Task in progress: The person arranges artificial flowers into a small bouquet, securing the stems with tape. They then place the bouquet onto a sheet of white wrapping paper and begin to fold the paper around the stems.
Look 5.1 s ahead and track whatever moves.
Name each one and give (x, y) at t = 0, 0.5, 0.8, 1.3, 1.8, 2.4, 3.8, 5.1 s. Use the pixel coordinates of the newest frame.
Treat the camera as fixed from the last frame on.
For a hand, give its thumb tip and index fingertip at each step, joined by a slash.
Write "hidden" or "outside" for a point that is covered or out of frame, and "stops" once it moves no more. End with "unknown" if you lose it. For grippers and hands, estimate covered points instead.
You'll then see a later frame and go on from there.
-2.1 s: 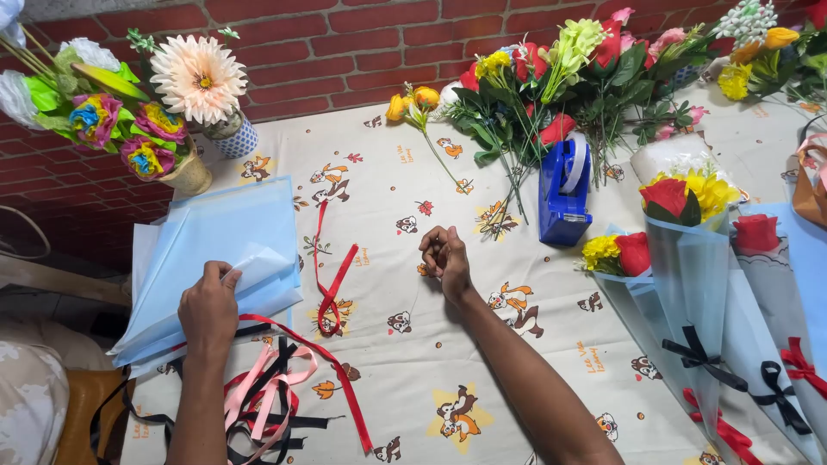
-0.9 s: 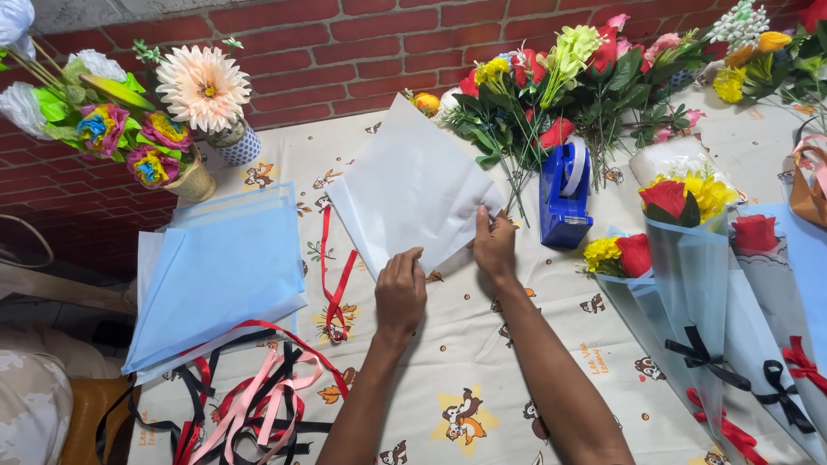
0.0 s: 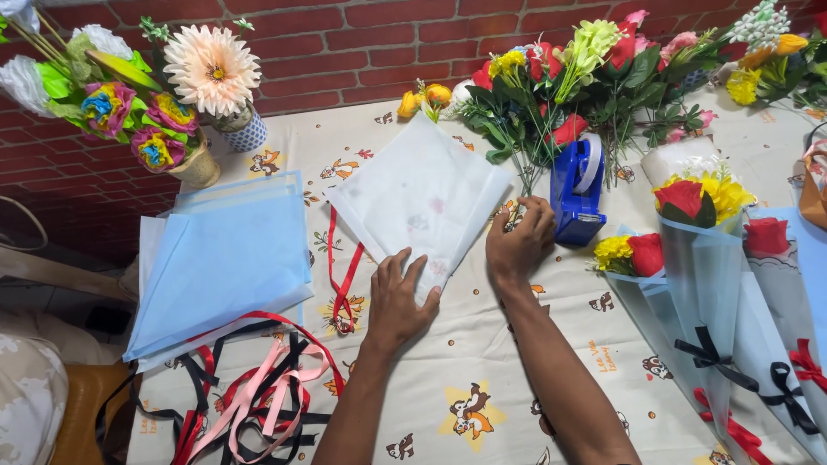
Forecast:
left hand: (436, 290)/(425, 259) (436, 304)/(416, 251) (438, 295)/(414, 250) (425, 281)/(408, 249) (431, 284)/(408, 249) (416, 271)/(402, 248) (382, 260)/(376, 239) (439, 272)/(402, 244)
right hand: (508, 214)/(519, 204) (419, 258)/(415, 246) (439, 251)/(442, 233) (428, 270)/(446, 233) (430, 264)/(446, 231) (441, 250)/(458, 227) (420, 294)/(443, 230) (503, 226)/(497, 214)

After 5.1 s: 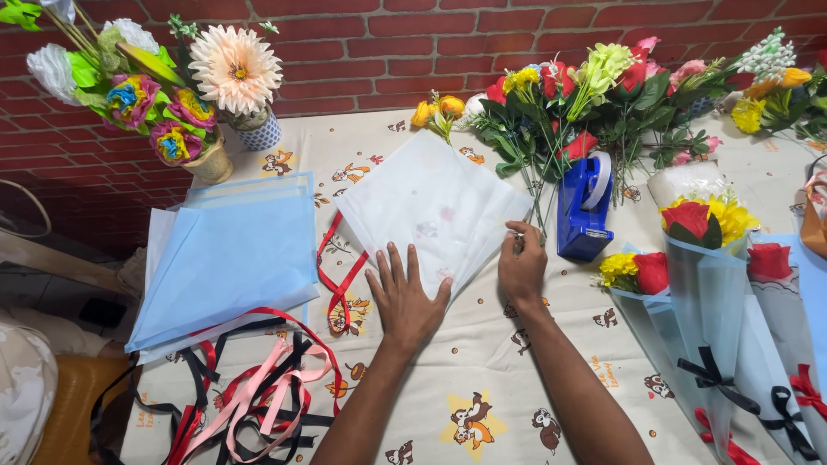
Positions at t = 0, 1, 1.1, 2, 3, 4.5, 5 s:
white wrapping paper sheet: (434, 213) (423, 209) (422, 205) (417, 214) (433, 217) stops
yellow-orange rose sprig: (438, 112) (438, 112) (438, 112) (438, 112) (452, 96) (353, 147) (352, 148)
left hand: (448, 279)/(412, 249) (444, 277)/(416, 250) (446, 277)/(416, 248) (457, 287)/(416, 250) (462, 298)/(414, 251) (382, 219)/(397, 200) (354, 208)/(374, 201)
right hand: (512, 236)/(506, 224) (486, 246)/(489, 230) (483, 252)/(486, 230) (467, 220)/(478, 205) (532, 173)/(519, 175) (439, 298)/(445, 309) (468, 272)/(457, 291)

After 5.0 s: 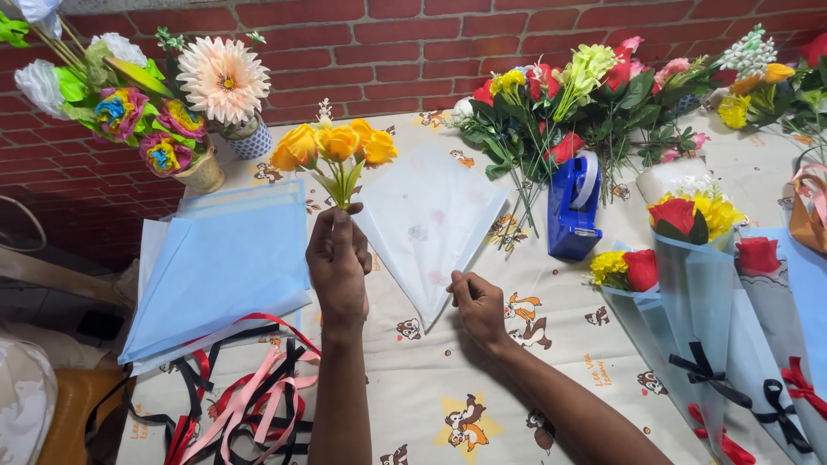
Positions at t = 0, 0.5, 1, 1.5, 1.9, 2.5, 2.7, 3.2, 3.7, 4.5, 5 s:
yellow-orange rose sprig: (336, 152) (345, 151) (357, 150) (365, 152) (362, 151) (349, 149) (333, 143) (326, 166) (340, 166) (332, 171) (335, 163)
red rose stem with leaves: (485, 94) (485, 94) (485, 94) (492, 66) (572, 16) (412, 88) (460, 110) (378, 149) (380, 148) (378, 155) (376, 157)
left hand: (337, 212)/(358, 205) (346, 215)/(368, 215) (350, 213)/(372, 215) (362, 215)/(381, 213) (366, 218)/(382, 211) (355, 213)/(373, 205) (346, 211)/(367, 199) (378, 214)/(400, 214) (391, 214)/(407, 214) (392, 212)/(407, 214) (391, 217)/(417, 209)
right hand: (457, 273)/(447, 292) (510, 194)/(505, 189) (506, 178)/(510, 173) (511, 166)/(513, 164) (514, 144)/(512, 131) (438, 236)/(431, 225) (429, 256)/(422, 253) (417, 266)/(406, 256) (415, 263)/(405, 242) (419, 274)/(407, 265) (423, 277)/(408, 264)

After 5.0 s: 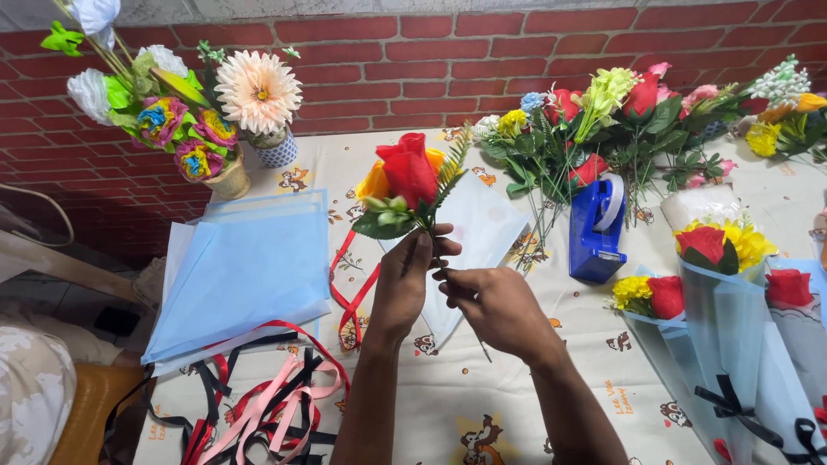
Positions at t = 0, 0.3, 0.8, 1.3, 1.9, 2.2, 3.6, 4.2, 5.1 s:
yellow-orange rose sprig: (375, 181) (360, 190) (355, 195) (357, 205) (350, 179) (392, 167) (343, 160) (346, 164) (350, 165)
red rose stem with leaves: (410, 174) (404, 169) (392, 183) (405, 196) (407, 167) (450, 182) (347, 190) (348, 175) (350, 176)
pale green flower stem: (605, 97) (605, 97) (605, 97) (605, 97) (605, 97) (605, 97) (605, 97) (594, 98) (622, 53)
left hand: (425, 235)/(449, 227) (427, 237)/(446, 245) (411, 238)/(433, 236) (419, 247)/(433, 251) (436, 247)/(438, 239) (436, 254)/(439, 246) (397, 247)/(405, 243) (412, 246)/(421, 242) (414, 242)/(423, 242)
right hand: (451, 295)/(436, 280) (448, 294)/(440, 300) (441, 297)/(436, 302) (441, 310)/(436, 312) (451, 292)/(445, 298) (455, 310)/(440, 287) (505, 218)/(504, 207) (566, 155)/(576, 164) (598, 128)/(597, 131)

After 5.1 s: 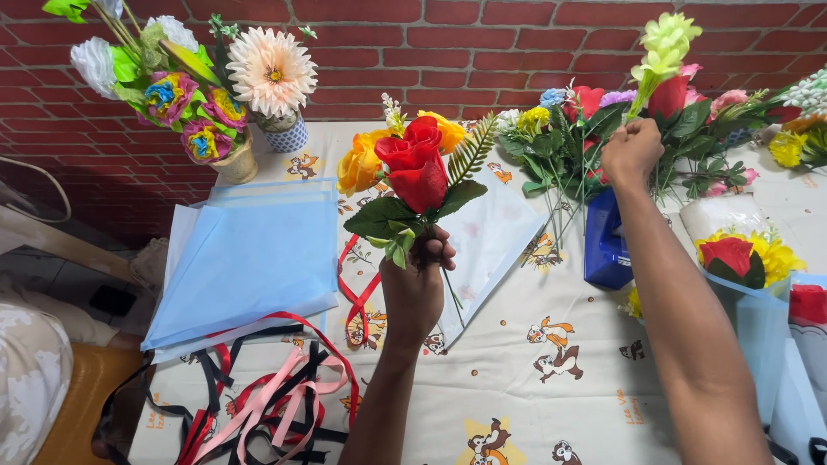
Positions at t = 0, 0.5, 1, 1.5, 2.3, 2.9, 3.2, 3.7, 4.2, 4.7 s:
yellow-orange rose sprig: (375, 155) (374, 157) (387, 147) (397, 168) (390, 165) (423, 170) (430, 170) (415, 159) (375, 156) (401, 188)
red rose stem with leaves: (416, 171) (425, 158) (394, 165) (439, 180) (447, 128) (454, 129) (454, 130) (433, 126) (398, 139) (400, 147)
pale green flower stem: (663, 52) (763, 18) (556, 119) (520, 157) (460, 193) (514, 169) (533, 157) (507, 136) (461, 129) (468, 178)
left hand: (438, 240)/(447, 240) (438, 245)/(446, 234) (430, 246)/(438, 240) (452, 255)/(463, 248) (460, 243)/(463, 237) (467, 246)/(466, 241) (478, 250)/(474, 245) (470, 241)/(462, 240) (439, 223)/(435, 217) (459, 235)/(464, 243)
right hand: (625, 129)/(624, 133) (634, 107)/(632, 104) (513, 243)/(503, 242) (483, 265)/(478, 258) (477, 273)/(468, 266) (482, 260)/(473, 259) (485, 269)/(483, 259) (472, 270)/(468, 262) (448, 274)/(446, 247) (464, 275)/(463, 261)

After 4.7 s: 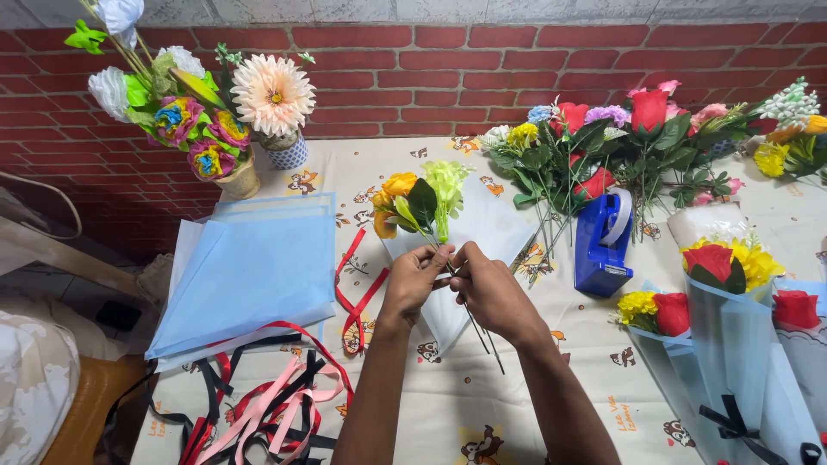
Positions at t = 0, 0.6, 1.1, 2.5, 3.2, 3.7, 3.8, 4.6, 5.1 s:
yellow-orange rose sprig: (393, 201) (382, 198) (359, 191) (369, 192) (358, 191) (359, 198) (361, 196) (361, 199) (342, 205)
red rose stem with leaves: (391, 163) (395, 171) hidden (380, 159) (367, 159) (364, 167) (367, 164) (370, 166) (347, 172)
pale green flower stem: (443, 190) (431, 174) (390, 164) (422, 155) (408, 154) (403, 156) (406, 156) (410, 156) (382, 159)
left hand: (449, 245)/(455, 253) (440, 238)/(445, 239) (419, 240)/(430, 241) (430, 235)/(434, 233) (423, 232)/(428, 230) (430, 234)/(433, 231) (429, 234)/(432, 231) (436, 235)/(438, 231) (418, 232)/(421, 227)
right hand: (454, 283)/(453, 270) (452, 284)/(449, 283) (432, 305)/(438, 304) (443, 278)/(444, 273) (444, 279)/(445, 278) (454, 275)/(456, 271) (455, 273)/(455, 271) (453, 279)/(456, 270) (460, 285)/(461, 273)

